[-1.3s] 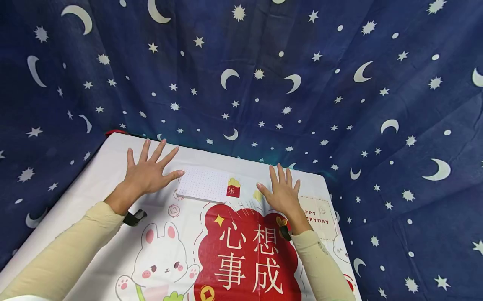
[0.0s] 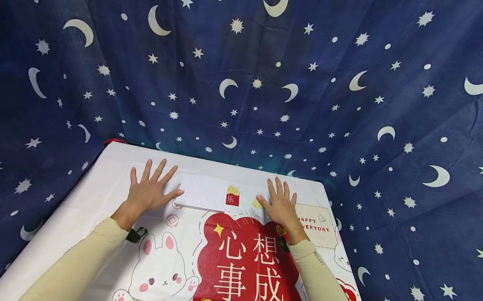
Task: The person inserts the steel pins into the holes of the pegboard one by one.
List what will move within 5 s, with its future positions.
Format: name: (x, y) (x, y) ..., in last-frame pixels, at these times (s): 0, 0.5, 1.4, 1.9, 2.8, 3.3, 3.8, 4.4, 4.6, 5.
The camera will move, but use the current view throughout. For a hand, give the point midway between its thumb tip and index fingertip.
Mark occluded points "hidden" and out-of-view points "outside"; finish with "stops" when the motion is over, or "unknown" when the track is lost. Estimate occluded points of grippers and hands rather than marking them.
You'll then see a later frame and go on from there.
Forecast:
left hand: (178, 179) (178, 183) (180, 188) (183, 190) unknown

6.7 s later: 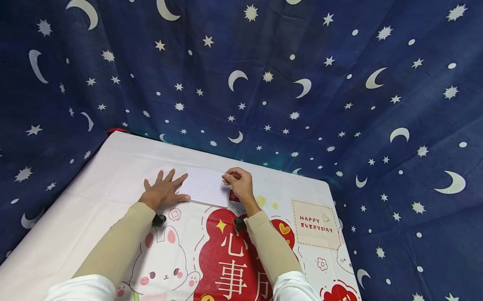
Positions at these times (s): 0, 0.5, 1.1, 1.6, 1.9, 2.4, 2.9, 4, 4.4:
thin steel pin: (223, 178) (215, 178) (206, 177) (204, 178) (203, 178) stops
right hand: (225, 175) (216, 174) (208, 174) (206, 175) (206, 176) stops

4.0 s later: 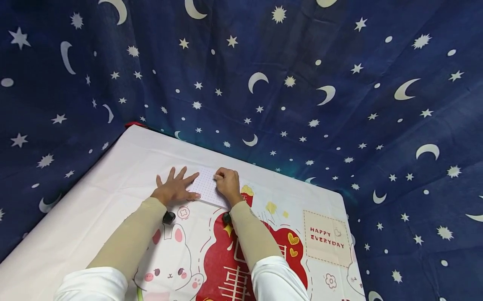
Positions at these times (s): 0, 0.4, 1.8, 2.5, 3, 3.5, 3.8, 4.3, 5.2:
thin steel pin: hidden hidden hidden hidden (272, 195) (250, 185) (237, 181) (226, 179) (221, 178)
right hand: (215, 177) (214, 176) (279, 208) (278, 213) (274, 196) (253, 183) (240, 177) (229, 177) (223, 178)

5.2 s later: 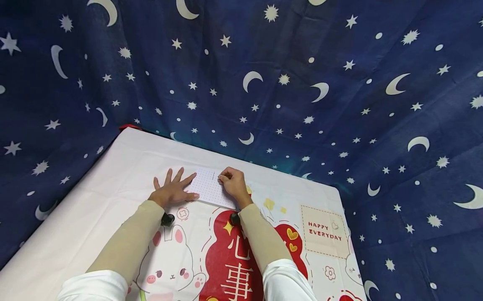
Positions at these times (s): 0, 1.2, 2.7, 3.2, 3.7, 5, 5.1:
right hand: (220, 177) (218, 180) (275, 196) (276, 207) (272, 210) (275, 201) (273, 199)

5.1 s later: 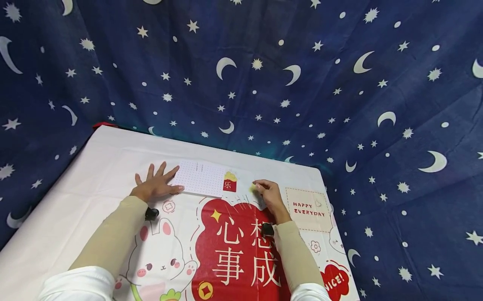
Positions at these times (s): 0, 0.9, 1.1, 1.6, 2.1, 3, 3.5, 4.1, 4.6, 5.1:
thin steel pin: (254, 184) (227, 171) (221, 169) (212, 168) (208, 170) stops
right hand: (257, 185) (228, 169) (223, 167) (213, 164) (209, 167) (207, 168) (206, 170) (206, 171) (207, 171) (232, 177)

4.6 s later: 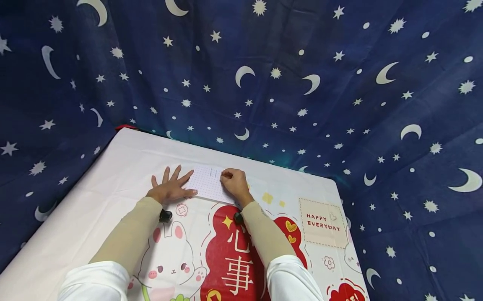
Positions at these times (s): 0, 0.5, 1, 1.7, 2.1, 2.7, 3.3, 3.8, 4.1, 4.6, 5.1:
thin steel pin: hidden hidden hidden hidden (258, 207) (259, 205) (248, 190) (231, 181) (224, 177) (214, 177) (210, 179)
right hand: (222, 176) (246, 183) (267, 209) (262, 210) (262, 210) (262, 203) (250, 189) (233, 178) (226, 173) (215, 172) (211, 174)

